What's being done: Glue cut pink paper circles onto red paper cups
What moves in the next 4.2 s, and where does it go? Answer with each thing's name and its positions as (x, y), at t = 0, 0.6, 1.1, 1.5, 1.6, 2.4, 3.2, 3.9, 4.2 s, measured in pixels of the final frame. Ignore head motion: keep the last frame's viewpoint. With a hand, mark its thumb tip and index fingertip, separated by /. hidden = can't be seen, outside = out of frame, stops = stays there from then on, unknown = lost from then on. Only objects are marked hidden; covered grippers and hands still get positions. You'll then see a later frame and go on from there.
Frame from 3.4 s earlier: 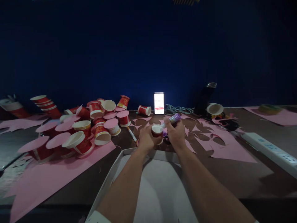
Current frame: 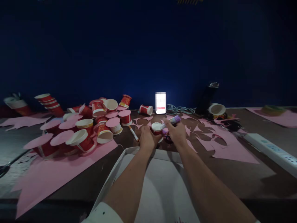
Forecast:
red paper cup: (157, 130) (157, 130) (157, 130) (155, 129) (155, 129) (138, 122) (144, 125) stops
purple glue stick: (173, 121) (173, 123) (170, 122) (167, 122) (166, 122) (180, 119) (175, 121) (172, 122) hidden
purple glue stick cap: (165, 131) (165, 131) (165, 131) (165, 131) (165, 131) (165, 131) (165, 131) (163, 132) (160, 127)
left hand: (161, 134)/(152, 129) (162, 134)/(152, 129) (161, 134)/(152, 129) (160, 132)/(150, 128) (160, 132)/(150, 128) (143, 124)/(131, 120) (151, 124)/(139, 116) (160, 137)/(164, 133) (159, 131)/(159, 126)

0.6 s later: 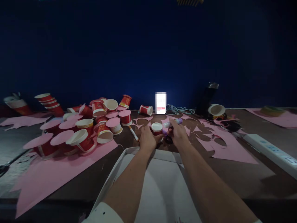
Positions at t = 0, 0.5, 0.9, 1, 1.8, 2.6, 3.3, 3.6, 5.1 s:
red paper cup: (157, 130) (157, 130) (155, 129) (155, 129) (138, 122) (144, 125) stops
purple glue stick: (173, 123) (170, 123) (167, 122) (167, 123) (180, 119) (175, 121) (172, 122) hidden (174, 120)
purple glue stick cap: (165, 132) (165, 132) (165, 132) (165, 132) (165, 132) (165, 132) (163, 132) (160, 128) (161, 126)
left hand: (162, 135)/(152, 129) (161, 134)/(152, 129) (161, 132)/(150, 128) (160, 132)/(150, 128) (143, 124)/(131, 120) (151, 124)/(140, 116) (160, 137)/(165, 133) (159, 131)/(159, 126) (160, 130)/(160, 125)

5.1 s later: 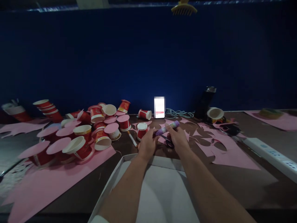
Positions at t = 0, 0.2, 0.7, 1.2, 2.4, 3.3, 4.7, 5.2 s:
red paper cup: (142, 131) (142, 131) (142, 131) (142, 131) (142, 131) (149, 138) stops
purple glue stick: (172, 126) (171, 126) (169, 127) (174, 128) (174, 118) stops
purple glue stick cap: (159, 132) (159, 132) (159, 132) (170, 125) (180, 119) stops
pink paper circle: (148, 151) (148, 151) (148, 151) (148, 151) (131, 115) (143, 119) (138, 116) (139, 117)
left hand: (158, 136)/(158, 130) (158, 136)/(158, 131) (157, 135)/(157, 131) (138, 140)/(136, 145) (124, 123)/(122, 123) (136, 126)/(135, 122) (130, 123)/(129, 127) (129, 124)/(130, 127)
right hand: (166, 123)/(168, 129) (165, 124)/(167, 129) (162, 125)/(164, 130) (181, 127)/(177, 128) (142, 137)/(148, 124) (150, 140)/(155, 125) (166, 123)/(166, 125) (163, 126)/(164, 127)

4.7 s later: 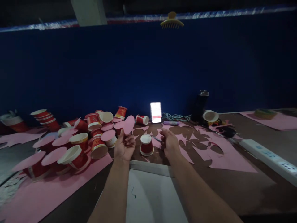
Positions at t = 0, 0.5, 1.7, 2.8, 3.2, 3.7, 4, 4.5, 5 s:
red paper cup: (147, 145) (147, 145) (147, 145) (146, 144) (150, 135) (147, 137) (146, 139) (146, 139) (146, 142)
pink paper circle: (129, 125) (131, 125) (136, 127) (135, 126) (131, 125) (132, 125) (133, 125) (134, 125) (138, 127)
right hand: (161, 128)/(162, 130) (159, 131)/(160, 132) (157, 131)/(157, 133) (145, 147)/(148, 138) (153, 134)/(153, 133) (144, 142)/(147, 131) (144, 143)/(147, 133) (144, 144)/(147, 134) unknown

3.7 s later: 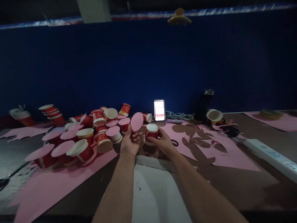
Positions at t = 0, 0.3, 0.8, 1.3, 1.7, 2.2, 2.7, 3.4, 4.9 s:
red paper cup: (151, 134) (151, 135) (150, 136) (151, 139) stops
pink paper circle: (137, 121) (138, 122) (139, 122) (143, 124) (147, 127) (150, 130) (151, 133) stops
left hand: (132, 126)/(131, 130) (132, 126)/(132, 130) (133, 126)/(133, 129) (136, 126)/(135, 130) (141, 128)/(138, 132) (145, 130)/(142, 134) (146, 132)/(143, 135) (146, 130)/(145, 137) (150, 132)/(146, 136)

